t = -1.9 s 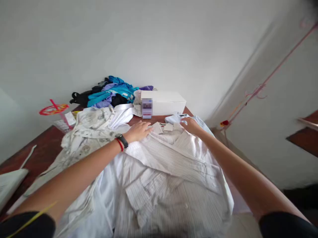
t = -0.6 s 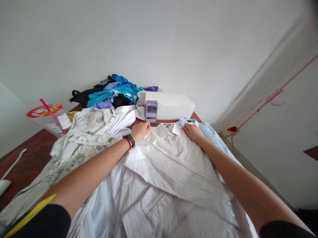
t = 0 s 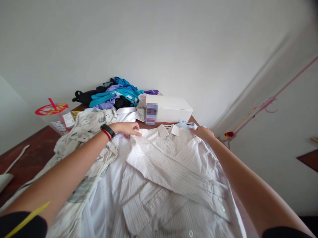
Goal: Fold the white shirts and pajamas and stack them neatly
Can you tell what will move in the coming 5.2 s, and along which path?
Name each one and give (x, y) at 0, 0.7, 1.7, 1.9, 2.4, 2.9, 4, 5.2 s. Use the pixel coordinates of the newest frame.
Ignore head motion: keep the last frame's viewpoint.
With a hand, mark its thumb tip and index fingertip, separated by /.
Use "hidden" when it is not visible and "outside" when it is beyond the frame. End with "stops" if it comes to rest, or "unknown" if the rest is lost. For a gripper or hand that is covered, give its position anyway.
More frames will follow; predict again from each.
white pinstriped collared shirt: (174, 188) (175, 192) (166, 199) (167, 203) (170, 203) (169, 201) (171, 197) (173, 197)
left hand: (141, 135)/(139, 131) (131, 168)/(134, 150) (121, 166)/(118, 167) (120, 167)/(115, 168) (130, 155)/(126, 149) (129, 167)/(131, 165) (131, 158)/(131, 154) (132, 169)/(132, 166)
right hand: (189, 128)/(195, 134) (200, 140)/(203, 140) (133, 144)/(130, 140) (135, 142)/(132, 140) (131, 151)/(129, 141) unknown

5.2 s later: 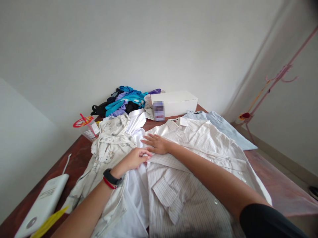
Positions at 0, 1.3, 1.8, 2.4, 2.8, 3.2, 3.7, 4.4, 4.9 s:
white pinstriped collared shirt: (194, 177) (190, 177) (190, 178) (189, 178) (189, 178) (192, 174) (190, 172) (195, 176) (200, 183)
left hand: (153, 158)/(152, 157) (153, 157)/(150, 158) (150, 159)/(150, 159) (148, 159)/(150, 159) (151, 157)/(152, 150) (161, 175)/(163, 161) (161, 189)/(162, 169) outside/(243, 227) outside/(238, 211)
right hand: (146, 149)/(141, 141) (145, 148)/(142, 138) (197, 153)/(194, 140) (220, 170)/(215, 155) (233, 161)/(229, 157) (239, 161)/(236, 160) (254, 164)/(255, 164) (276, 230)/(266, 213) outside

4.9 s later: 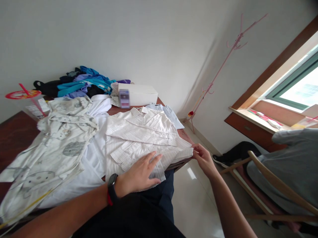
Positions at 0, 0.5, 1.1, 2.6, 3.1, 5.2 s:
white pinstriped collared shirt: (145, 145) (147, 146) (143, 150) (142, 150) (142, 144) (151, 149)
left hand: (159, 182)/(161, 156) (154, 177)/(161, 159) (179, 191)/(173, 167) (147, 184)/(151, 171) (136, 157)/(137, 146) unknown
right hand: (190, 150)/(192, 151) (199, 150)/(192, 147) (186, 153)/(179, 151) (179, 136)/(175, 133) (181, 124)/(179, 124) (198, 153)/(198, 151)

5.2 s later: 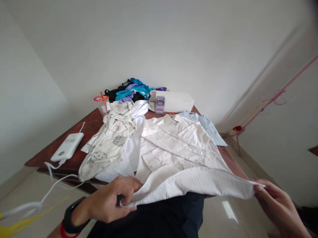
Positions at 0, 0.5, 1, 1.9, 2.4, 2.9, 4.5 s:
white pinstriped collared shirt: (181, 159) (179, 151) (176, 143) (173, 148) stops

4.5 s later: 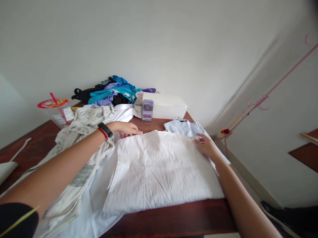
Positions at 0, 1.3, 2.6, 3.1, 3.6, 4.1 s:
white pinstriped collared shirt: (163, 171) (164, 169) (162, 168) (162, 168) (171, 211) (162, 215)
left hand: (142, 133)/(138, 132) (124, 143)/(122, 140) (124, 144)/(124, 141) (121, 142)/(123, 139) unknown
right hand: (195, 140)/(195, 135) (196, 143)/(194, 138) (195, 143)/(196, 141) (201, 138)/(203, 141) outside (243, 230)/(226, 214)

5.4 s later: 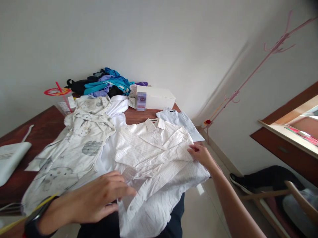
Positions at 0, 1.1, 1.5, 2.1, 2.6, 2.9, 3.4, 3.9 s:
white pinstriped collared shirt: (157, 171) (155, 171) (159, 167) (161, 156) (161, 154) (159, 153) stops
left hand: (116, 204)/(135, 196) (117, 156)/(126, 146) (129, 127)/(125, 122) (130, 117)/(131, 117) (132, 118)/(131, 112) (132, 123)/(135, 120) (134, 122)/(129, 124) (133, 121)/(129, 122)
right hand: (188, 149)/(188, 148) (183, 161)/(182, 157) unknown

